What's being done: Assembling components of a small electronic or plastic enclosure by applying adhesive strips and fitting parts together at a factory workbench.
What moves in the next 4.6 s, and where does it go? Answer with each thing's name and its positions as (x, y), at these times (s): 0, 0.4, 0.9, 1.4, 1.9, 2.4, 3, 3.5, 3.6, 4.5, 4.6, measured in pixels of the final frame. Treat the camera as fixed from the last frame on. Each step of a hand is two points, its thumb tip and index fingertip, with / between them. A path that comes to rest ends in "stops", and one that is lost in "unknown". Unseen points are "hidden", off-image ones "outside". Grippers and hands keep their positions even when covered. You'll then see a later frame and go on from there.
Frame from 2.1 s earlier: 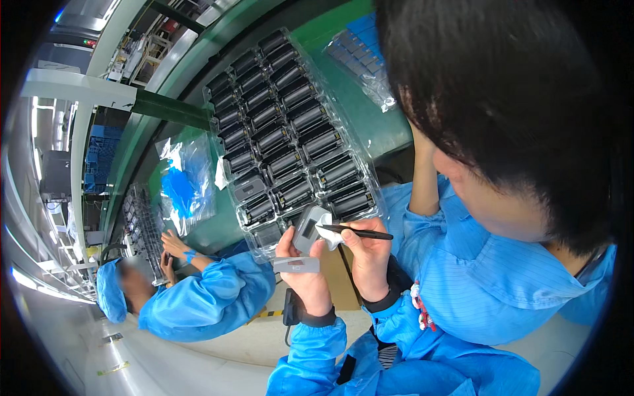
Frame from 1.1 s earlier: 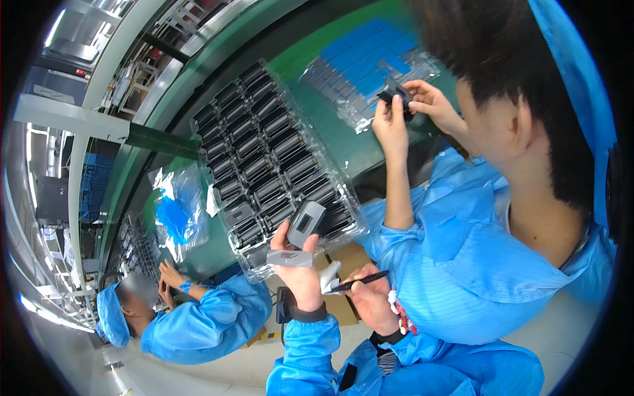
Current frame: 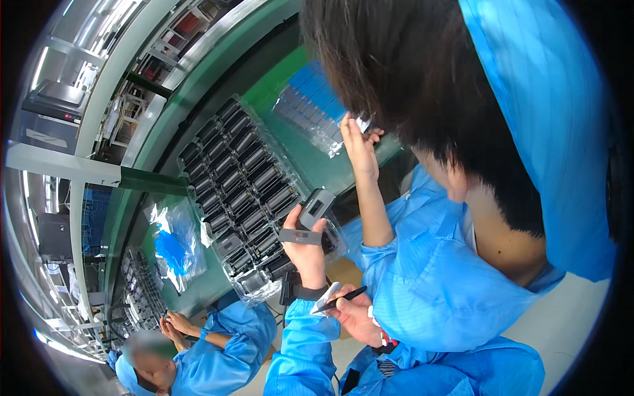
gray plastic enclosure: (316, 208) (297, 240) (270, 332) outside outside outside outside outside outside outside outside
gray adhesive faceplate: (300, 237) (281, 273) (266, 360) outside outside outside outside outside outside outside outside
black tweezers: (342, 299) (339, 313) (319, 351) (300, 382) outside outside outside outside outside outside outside
white wiping cloth: (326, 298) (323, 322) (313, 332) (299, 386) outside outside outside outside outside outside outside
left hand: (325, 223)/(299, 208) (308, 253)/(280, 238) (282, 343)/(256, 333) outside outside outside outside outside outside outside outside
right hand: (341, 299)/(341, 294) (343, 313)/(340, 306) (334, 323)/(318, 321) (306, 382)/(300, 380) outside outside outside outside outside outside outside

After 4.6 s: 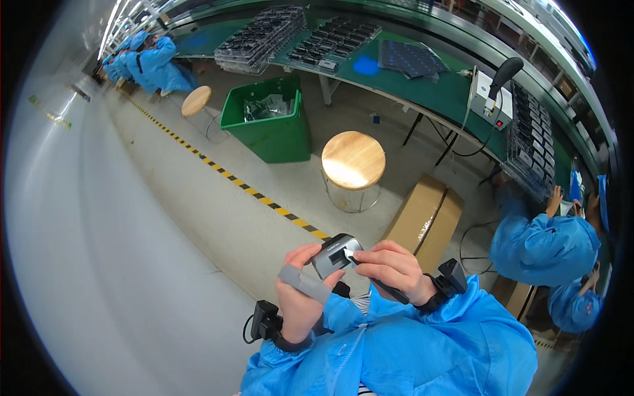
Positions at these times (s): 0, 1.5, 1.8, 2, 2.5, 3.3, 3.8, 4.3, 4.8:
gray plastic enclosure: (337, 254) (424, 89) (414, 67) (404, 67) (377, 78) (379, 88) stops
gray adhesive faceplate: (304, 284) (397, 77) (393, 58) (383, 58) (357, 73) (361, 81) stops
black tweezers: (380, 282) (438, 106) (426, 79) (419, 78) (406, 85) (398, 98) (396, 96) (416, 90) (399, 93)
white wiping cloth: (350, 255) (436, 84) (423, 63) (411, 64) (389, 80) (386, 88) (387, 83) (402, 83) (388, 82)
left hand: (339, 275)/(319, 249) (418, 95)/(420, 81) (409, 73)/(411, 61) (398, 72)/(401, 60) (373, 84)/(375, 73) (374, 93)/(378, 83) stops
right hand: (365, 277)/(361, 265) (435, 99)/(437, 89) (423, 75)/(423, 67) (414, 74)/(414, 65) (394, 83)/(401, 81) (389, 94)/(392, 89) (392, 92)/(392, 86) (406, 88)/(411, 85) (390, 89)/(394, 84)

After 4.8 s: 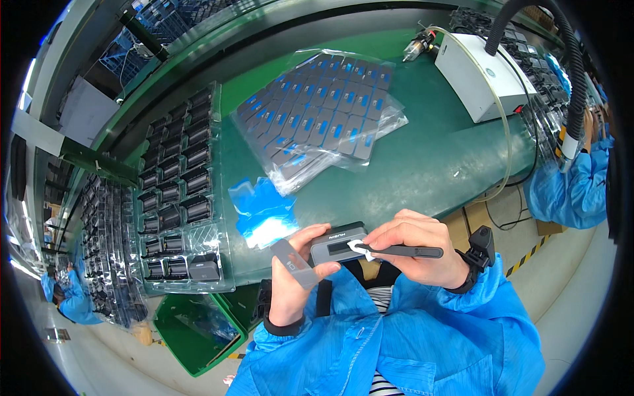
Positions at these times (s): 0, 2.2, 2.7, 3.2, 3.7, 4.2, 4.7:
gray plastic enclosure: (338, 245) (349, 236) (358, 234) (348, 227) (350, 212) (358, 225) (361, 234)
gray adhesive faceplate: (294, 263) (303, 261) (310, 256) (314, 262) (336, 257) (382, 222) (369, 244)
black tweezers: (401, 250) (445, 145) stops
white wiping cloth: (362, 248) (459, 138) stops
left hand: (343, 271)/(324, 229) (349, 267)/(326, 227) (358, 263)/(338, 222) (352, 252)/(323, 220) (356, 235)/(333, 208) (361, 243)/(340, 212) (358, 257)/(348, 218)

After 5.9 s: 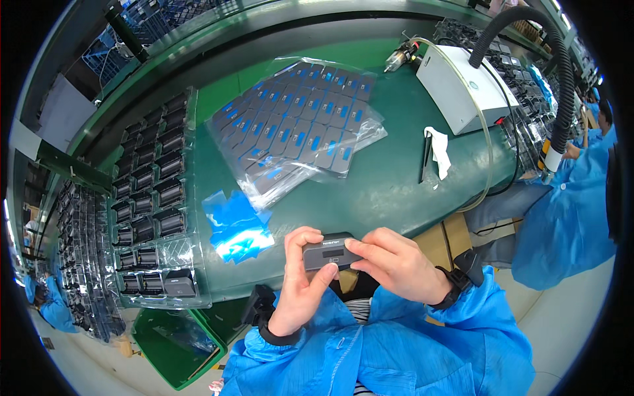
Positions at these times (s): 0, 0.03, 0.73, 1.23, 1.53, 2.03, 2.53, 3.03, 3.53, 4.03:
gray plastic enclosure: (330, 251) (330, 252) (328, 255) (348, 254) (350, 248) (346, 251) (349, 249) (343, 254) (350, 249) (334, 254)
gray adhesive faceplate: (332, 256) (332, 257) (329, 261) (349, 260) (351, 256) (346, 255) (350, 255) (343, 259) (350, 255) (335, 259)
left hand: (336, 269)/(321, 237) (336, 268)/(321, 237) (336, 272)/(317, 244) (326, 257)/(337, 234) (334, 255)/(340, 235) (323, 248)/(336, 237) (327, 259)/(335, 236) (328, 266)/(325, 241) (326, 271)/(331, 248) (314, 267)/(315, 249)
right hand: (357, 270)/(350, 244) (357, 271)/(350, 243) (349, 249)/(355, 263) (366, 243)/(372, 259) (359, 241)/(371, 252) (368, 246)/(361, 258) (355, 246)/(355, 244) (365, 253)/(349, 249) (365, 253)/(358, 265) (350, 259)/(352, 262)

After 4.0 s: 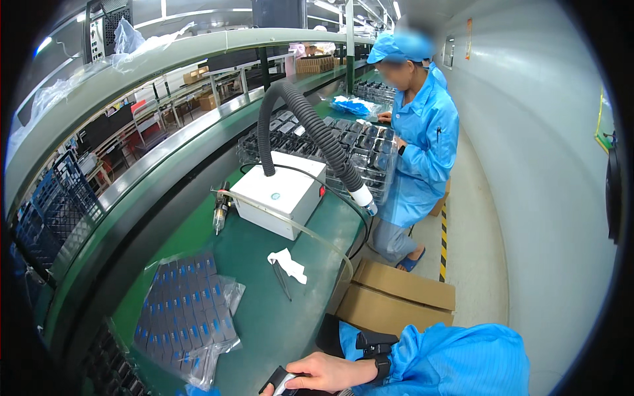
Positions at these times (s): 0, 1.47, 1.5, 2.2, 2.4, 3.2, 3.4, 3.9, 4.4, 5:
gray plastic enclosure: (280, 382) (290, 370) (288, 370) (275, 376) (274, 377) (273, 376) (272, 380) (275, 371) (276, 378) (276, 385)
gray adhesive faceplate: (284, 385) (293, 372) (291, 372) (277, 378) (277, 378) (276, 379) (275, 382) (278, 373) (279, 380) (280, 387)
left hand: outside/(267, 387) (292, 394)/(268, 373) (297, 393)/(273, 370) (279, 394)/(260, 374) (276, 394)/(257, 375) (271, 392)/(256, 375) (260, 391)/(256, 376) (274, 389)/(260, 373) (282, 392)/(257, 374) outside/(257, 384)
right hand: (289, 380)/(297, 379) (300, 368)/(287, 365) (303, 361)/(289, 362) (285, 362)/(276, 363) (286, 362)/(276, 364) (279, 361)/(278, 370) (281, 363)/(276, 372) (277, 372)/(273, 358) (291, 369)/(277, 368) (293, 377)/(278, 373)

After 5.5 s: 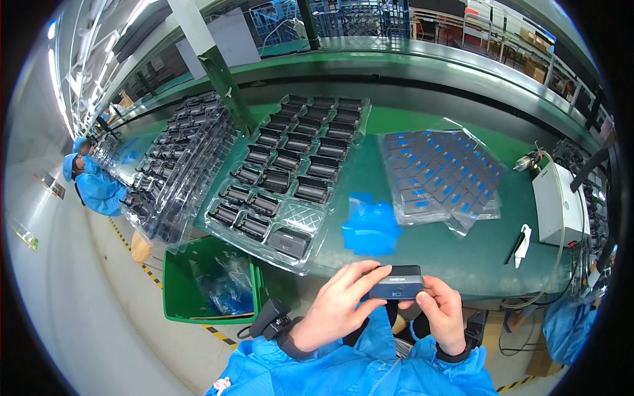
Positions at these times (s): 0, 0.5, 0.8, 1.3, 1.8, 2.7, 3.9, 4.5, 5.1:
gray plastic enclosure: (395, 283) (294, 219) stops
gray adhesive faceplate: (395, 289) (294, 219) stops
sheet of blue protective films: hidden hidden hidden hidden hidden (486, 185) (478, 157) (458, 214) (446, 224)
left hand: (383, 304)/(387, 268) (281, 230)/(284, 203) (282, 227)/(288, 198) (293, 258)/(287, 217) (434, 271)/(444, 245) (425, 237)/(431, 210) (448, 207)/(454, 209) (423, 246)/(430, 243) (431, 224)/(425, 218)
right hand: (419, 295)/(413, 278) (464, 284)/(462, 269) (463, 281)/(460, 271) (469, 286)/(464, 276) (470, 250)/(481, 235) (466, 218)/(471, 202) (513, 95)/(504, 85) (433, 232)/(421, 221) (447, 278)/(459, 248)

